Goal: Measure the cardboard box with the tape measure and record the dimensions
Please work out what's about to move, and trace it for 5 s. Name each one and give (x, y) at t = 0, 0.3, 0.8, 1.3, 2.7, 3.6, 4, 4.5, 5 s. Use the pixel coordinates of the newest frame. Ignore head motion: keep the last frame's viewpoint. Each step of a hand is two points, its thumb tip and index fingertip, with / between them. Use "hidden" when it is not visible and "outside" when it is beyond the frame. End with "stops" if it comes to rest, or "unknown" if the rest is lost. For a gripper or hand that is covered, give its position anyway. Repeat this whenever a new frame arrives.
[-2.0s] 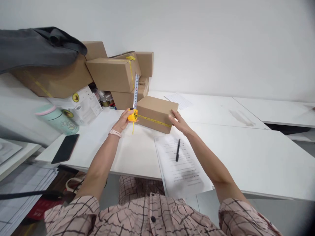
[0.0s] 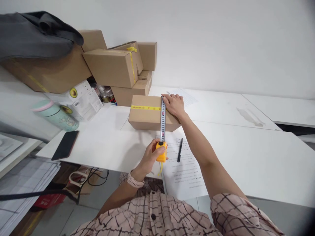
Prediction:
small cardboard box with yellow tape: (154, 112) (153, 112) (155, 111) (161, 110) stops
yellow tape measure: (161, 151) (145, 158) (162, 172) (161, 171) (135, 142) (131, 142) stops
black pen: (180, 150) (180, 150) (180, 150) (180, 150) (181, 152) (169, 141) (170, 134) (169, 137) (168, 138)
left hand: (165, 148)/(164, 144) (151, 162)/(146, 148) (167, 181)/(167, 167) (166, 179)/(166, 166) (137, 143)/(136, 132) (167, 163)/(166, 149) (166, 162)/(164, 147) (165, 160)/(163, 148) (165, 159)/(162, 148)
right hand: (164, 97)/(162, 95) (158, 103)/(163, 97) (160, 107)/(166, 96) (179, 108)/(176, 108) (181, 146)/(179, 143) (159, 134)/(158, 138) (160, 136)/(162, 139) (160, 138)/(163, 141) (159, 138)/(162, 141)

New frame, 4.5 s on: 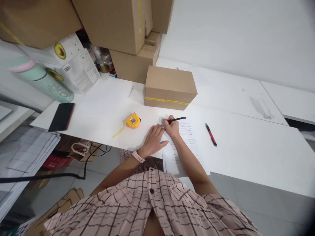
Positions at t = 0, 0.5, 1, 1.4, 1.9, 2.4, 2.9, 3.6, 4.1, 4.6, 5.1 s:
black pen: (175, 120) (174, 120) (175, 119) (175, 120) (176, 119) (175, 119) (177, 119) (176, 119) (176, 118) (176, 120) (180, 129)
left hand: (167, 141)/(166, 129) (167, 141)/(166, 130) (166, 141)/(165, 130) (167, 141)/(165, 129) (167, 141)/(165, 130) (167, 141)/(165, 130) (167, 141)/(165, 130) (167, 141)/(166, 130) (167, 141)/(166, 130) (167, 141)/(165, 130) (161, 136)/(161, 128)
right hand: (165, 119)/(167, 123) (164, 120)/(166, 123) (164, 120)/(167, 123) (164, 119)/(167, 123) (166, 120)/(168, 123) (165, 119)/(168, 123) (167, 119)/(169, 122) (166, 120)/(169, 122) (166, 119)/(168, 122) (166, 120)/(168, 122) (184, 125)/(180, 121)

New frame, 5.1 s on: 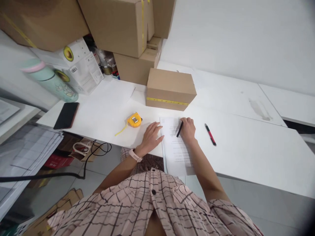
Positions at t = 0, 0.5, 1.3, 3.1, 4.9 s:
yellow tape measure: (135, 120) (147, 123) (133, 68) hidden (172, 88)
left hand: (162, 134)/(162, 127) (152, 125)/(151, 118) (137, 59)/(135, 62) unknown
right hand: (184, 124)/(180, 121) (174, 118)/(170, 118) (202, 77)/(205, 78) (190, 80)/(193, 86) (175, 73)/(172, 72)

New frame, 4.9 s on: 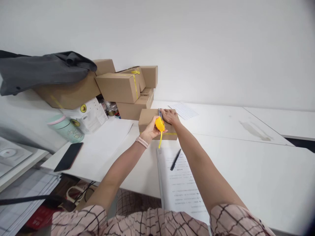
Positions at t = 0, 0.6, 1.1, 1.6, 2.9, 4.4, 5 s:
small cardboard box with yellow tape: (157, 124) (157, 124) (157, 124) (158, 126) (162, 119) (161, 121) (163, 129)
yellow tape measure: (160, 124) (163, 141) (158, 157) (138, 136) (164, 160) (162, 165) (156, 202)
left hand: (158, 115)/(161, 120) (163, 132)/(166, 137) (161, 152)/(162, 149) (140, 134)/(138, 131) (167, 157)/(166, 152) (164, 167)/(163, 156) (158, 215)/(160, 190)
right hand: (162, 112)/(161, 111) (162, 110)/(161, 112) (183, 113)/(180, 111) unknown

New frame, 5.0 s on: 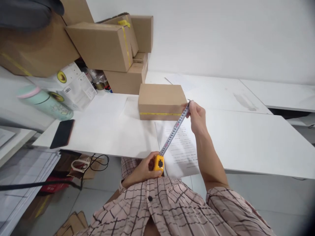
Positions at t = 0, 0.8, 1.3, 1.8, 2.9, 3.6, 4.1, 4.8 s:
yellow tape measure: (159, 164) (143, 132) (140, 130) stops
black pen: (175, 132) (175, 133) (182, 130) (171, 125) (170, 122) stops
left hand: (162, 172)/(162, 155) (144, 135)/(143, 124) (167, 147)/(166, 134) stops
right hand: (194, 100)/(181, 105) (174, 129)/(175, 126) (175, 128)/(173, 128) (160, 122)/(162, 125) (161, 123)/(164, 126) stops

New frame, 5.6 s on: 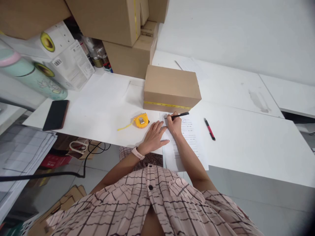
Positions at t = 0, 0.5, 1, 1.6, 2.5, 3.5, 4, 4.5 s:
yellow tape measure: (142, 121) (142, 121) (142, 121) (142, 121) (159, 123) (132, 72) (135, 72) (135, 72)
black pen: (178, 115) (179, 115) (178, 115) (180, 131) (182, 135) stops
left hand: (168, 141)/(167, 128) (168, 141)/(166, 128) (168, 141)/(167, 128) (164, 135)/(165, 128) (163, 128)/(163, 114) (136, 64)/(134, 66) (139, 63)/(138, 66) (139, 64)/(138, 67)
right hand: (169, 115)/(171, 118) (170, 115)/(171, 118) (170, 115)/(171, 118) (181, 125)/(177, 123) (177, 120)/(173, 124) (194, 79)/(197, 84) (195, 80)/(197, 87) (196, 80)/(197, 87)

